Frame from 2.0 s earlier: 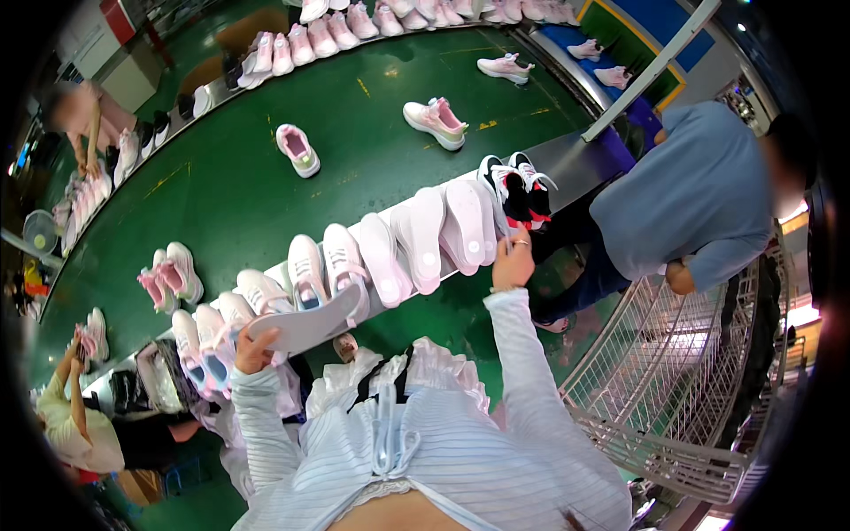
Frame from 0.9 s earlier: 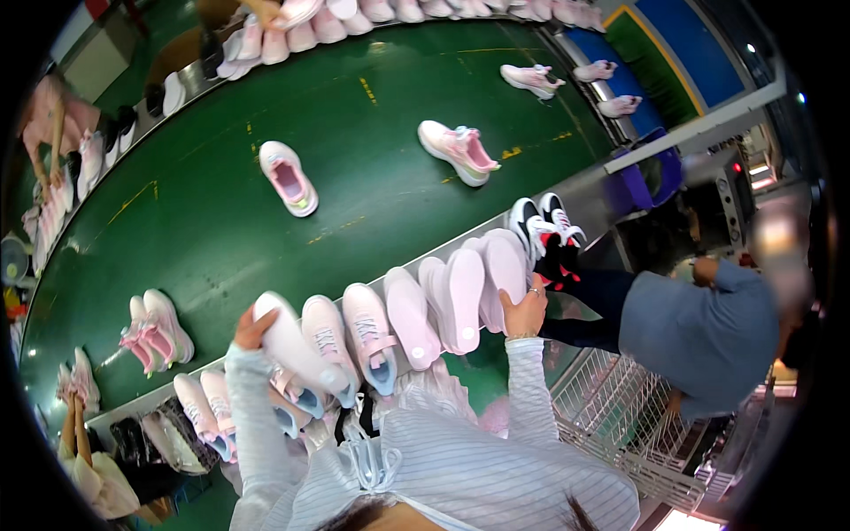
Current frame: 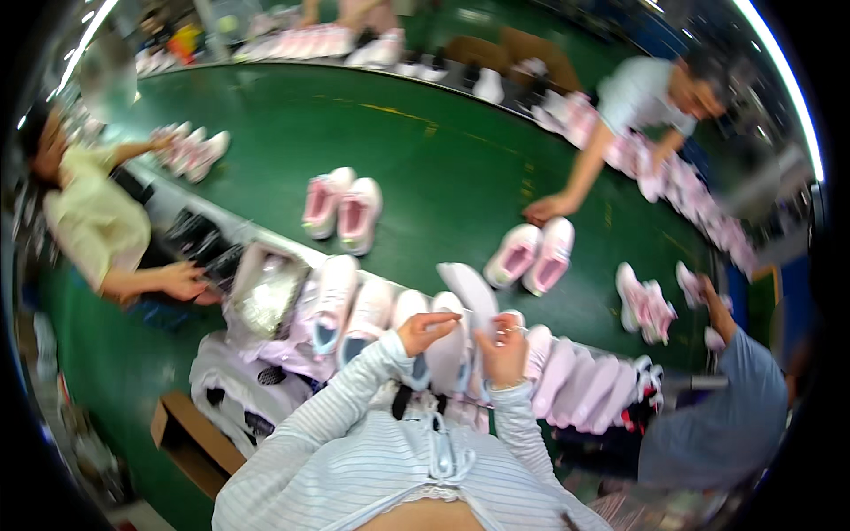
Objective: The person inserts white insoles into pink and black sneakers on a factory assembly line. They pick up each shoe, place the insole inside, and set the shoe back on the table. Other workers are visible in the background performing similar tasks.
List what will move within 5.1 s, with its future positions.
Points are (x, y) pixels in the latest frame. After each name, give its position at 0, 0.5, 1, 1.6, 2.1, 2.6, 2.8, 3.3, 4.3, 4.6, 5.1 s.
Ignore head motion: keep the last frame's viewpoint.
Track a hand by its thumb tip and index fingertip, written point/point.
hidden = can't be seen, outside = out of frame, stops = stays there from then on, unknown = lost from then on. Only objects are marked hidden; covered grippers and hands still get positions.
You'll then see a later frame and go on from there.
white insoles (small bunch): (448, 342) (312, 340) (312, 317) (302, 305) (289, 272) (477, 340) (552, 442) (530, 517) (531, 496) (537, 496) (534, 489)
white insole with lilac underside: (471, 295) (293, 271) (375, 265) (377, 276) (393, 273) (588, 390) hidden outside outside (511, 529) outside
left hand: (451, 328)/(457, 319) (289, 302)/(305, 295) (278, 307)/(288, 305) (272, 298)/(281, 296) (292, 297)/(293, 274) (456, 370)/(478, 338) (535, 452)/(557, 437) (530, 514)/(542, 513) (522, 496)/(541, 492) (527, 498)/(546, 494) (540, 487)/(548, 483)
right hand: (478, 332)/(495, 323) (301, 311)/(316, 290) (376, 262)/(366, 270) (386, 270)/(366, 279) (391, 288)/(382, 281) (594, 404)/(590, 406) (628, 518)/(629, 517) outside outside outside outside/(548, 530)

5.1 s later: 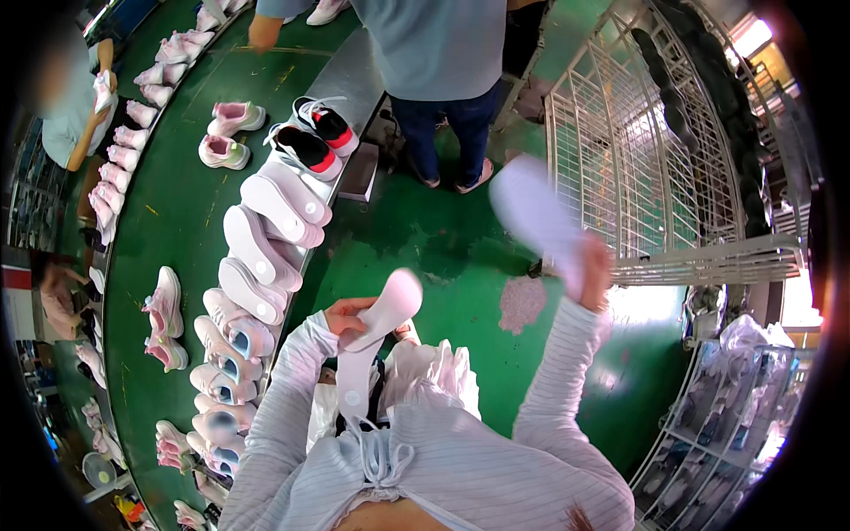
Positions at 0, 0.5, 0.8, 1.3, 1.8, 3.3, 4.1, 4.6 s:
white insoles (small bunch): (375, 332) (375, 300) (334, 313) (319, 313) (311, 323) (259, 395) (191, 371) (183, 339)
white insole with lilac underside: (538, 219) (567, 270) (447, 287) (395, 171) (360, 217) (266, 129) hidden hidden
left hand: (370, 327)/(386, 299) (364, 321)/(367, 276) (329, 334)/(326, 288) (318, 346)/(310, 304) (306, 346)/(289, 305) (236, 401)/(229, 391) (184, 365)/(189, 360) (193, 366)/(182, 343)
right hand: (510, 275)/(512, 270) (519, 281)/(525, 280) (463, 278)/(463, 271) (412, 221)/(419, 218) (384, 225)/(386, 232) (290, 156)/(283, 145) (200, 392)/(189, 368) (193, 357)/(192, 342)

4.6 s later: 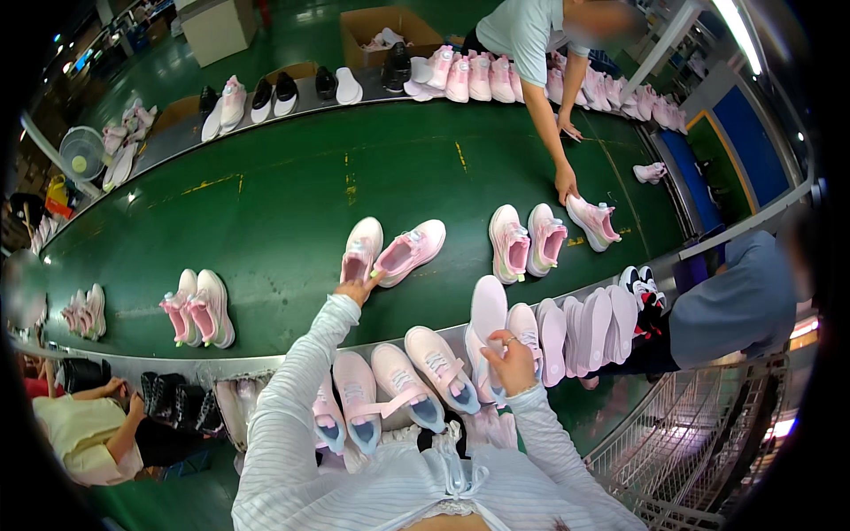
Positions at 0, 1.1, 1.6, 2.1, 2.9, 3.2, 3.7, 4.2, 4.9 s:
white insole: hidden (624, 321) (624, 321) (624, 321) (617, 314) (621, 314) (489, 298) (439, 282) hidden
pink sneaker: (360, 252) (402, 257) (387, 259) (389, 260) (381, 257) (380, 255) (387, 248) (370, 262) (370, 262)
pink sneaker: (409, 252) (409, 252) (409, 252) (409, 252) (409, 252) (409, 252) (409, 252) (419, 266) (410, 259)
left hand: (358, 296)/(381, 272) (385, 263)/(377, 272) (379, 272)/(374, 267) (386, 265)/(384, 263) (368, 284)/(365, 273) (367, 288)/(365, 274) (393, 277)/(395, 255) (415, 258)/(405, 245) (405, 276)/(400, 261)
right hand: (485, 351)/(495, 339) (392, 285)/(396, 287) (372, 270)/(376, 267) (397, 314)/(399, 310) (607, 338)/(628, 323) (613, 336)/(632, 327) (500, 320)/(499, 318) (441, 285)/(444, 286) (404, 278)/(403, 269)

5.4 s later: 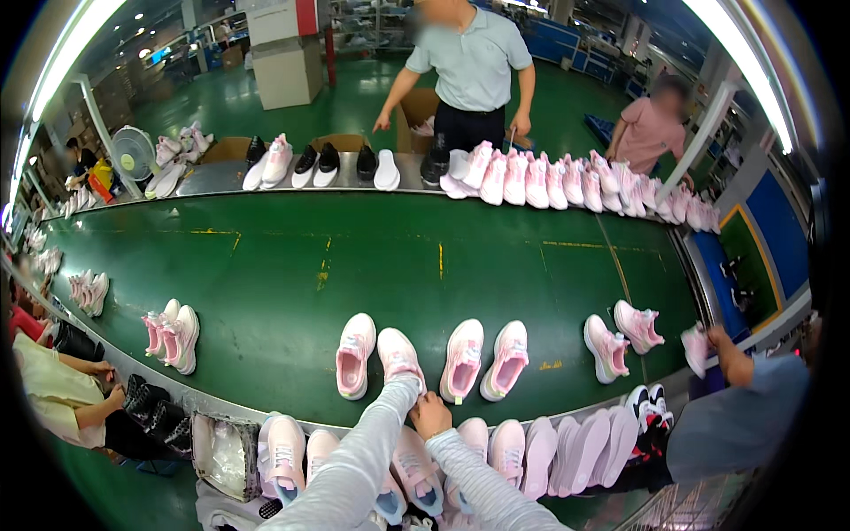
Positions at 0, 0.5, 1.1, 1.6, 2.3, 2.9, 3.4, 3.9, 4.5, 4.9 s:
white insole: hidden hidden hidden hidden (594, 432) (475, 370) (456, 378) hidden hidden hidden
pink sneaker: (400, 360) (393, 367) (387, 366) (383, 372) stops
pink sneaker: (462, 360) (462, 360) (470, 348) (478, 362) (478, 362) (462, 353) (451, 357) (450, 353) (449, 357) (440, 355)
left hand: (413, 379)/(412, 369) (413, 393)/(412, 390) (394, 360)/(398, 363) (315, 372)/(314, 372) (188, 416)/(187, 417) (468, 349)/(457, 349) (453, 361)/(447, 356) (438, 356)/(434, 358) (426, 362)/(421, 351) (422, 375)/(420, 367)
right hand: (414, 412)/(419, 403) (416, 409)/(423, 402) (469, 379)/(480, 374) (555, 418)/(572, 404) (580, 452)/(610, 436) (489, 390)/(490, 392) (466, 393)/(467, 395) (435, 361)/(434, 361) (436, 391)/(437, 386) (431, 392)/(431, 392)

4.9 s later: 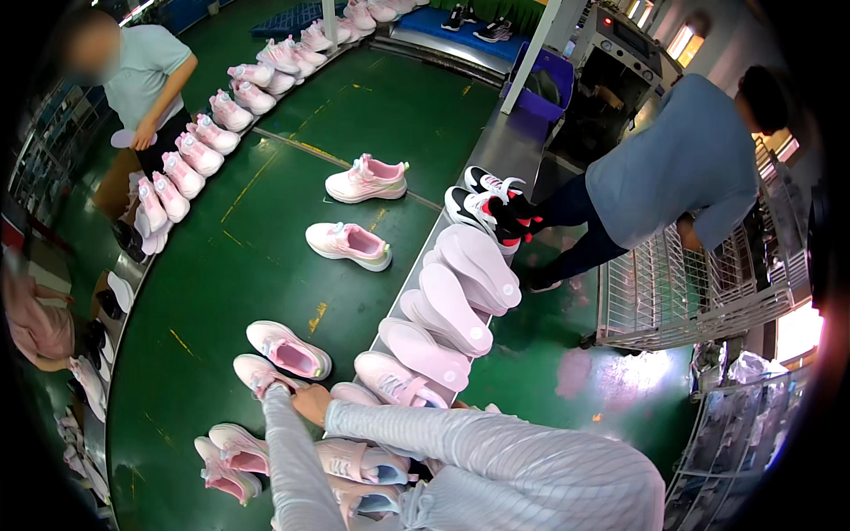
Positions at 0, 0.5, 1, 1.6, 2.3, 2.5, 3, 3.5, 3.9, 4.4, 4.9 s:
white insole: (479, 263) (479, 263) (518, 252) (298, 376) hidden hidden hidden hidden hidden hidden hidden
white insole: hidden hidden hidden hidden (451, 302) (451, 302) (451, 302) (451, 302) (451, 302) (451, 302) (445, 284)
pink sneaker: (266, 378) (265, 390) (251, 413) stops
pink sneaker: (288, 349) (288, 349) (290, 356) (278, 369) (273, 367) (273, 369) (276, 370) (280, 371) (279, 378) (278, 392) (273, 388)
left hand: (286, 394)/(280, 388) (287, 413)/(281, 408) (317, 389)/(306, 379) (273, 362)/(278, 367) (279, 370)/(282, 372) (282, 375)/(282, 372) (278, 379)/(272, 375) (296, 379)/(286, 371) (295, 385)/(287, 381) (279, 391)/(276, 384) (279, 383)/(283, 383)
right hand: (298, 404)/(300, 402) (458, 276)/(471, 253) (512, 265)/(530, 256) (312, 374)/(320, 364) (296, 370)/(295, 360) (290, 378)/(284, 369) (282, 379)/(281, 373) (322, 405)/(321, 398) (319, 405)/(321, 401) (447, 301)/(450, 280) (458, 314)/(463, 268)

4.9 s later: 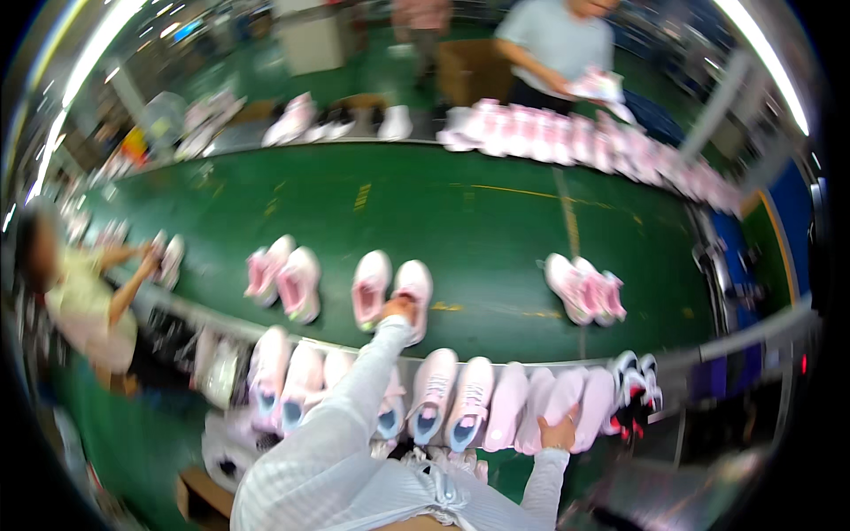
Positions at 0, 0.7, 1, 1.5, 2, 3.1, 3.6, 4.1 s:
white insole: (563, 401) (540, 372) (457, 385) (484, 428) (477, 445) (540, 460) (511, 465) (518, 471)
white insole: (595, 405) (595, 405) (595, 405) (595, 406) (537, 463) (559, 495) (546, 519) outside
left hand: (411, 302)/(411, 305) (259, 338)/(259, 331) (442, 412)/(455, 407) (482, 441)/(492, 413) (502, 411)/(505, 425) (527, 457)/(538, 456) (512, 465)/(529, 460) (511, 468)/(526, 465)
right hand: (542, 424)/(580, 408) (517, 403)/(555, 390) (436, 431)/(469, 422) (568, 428)/(600, 422) (546, 493)/(569, 467) (547, 505)/(548, 499) (543, 530)/(542, 529) outside

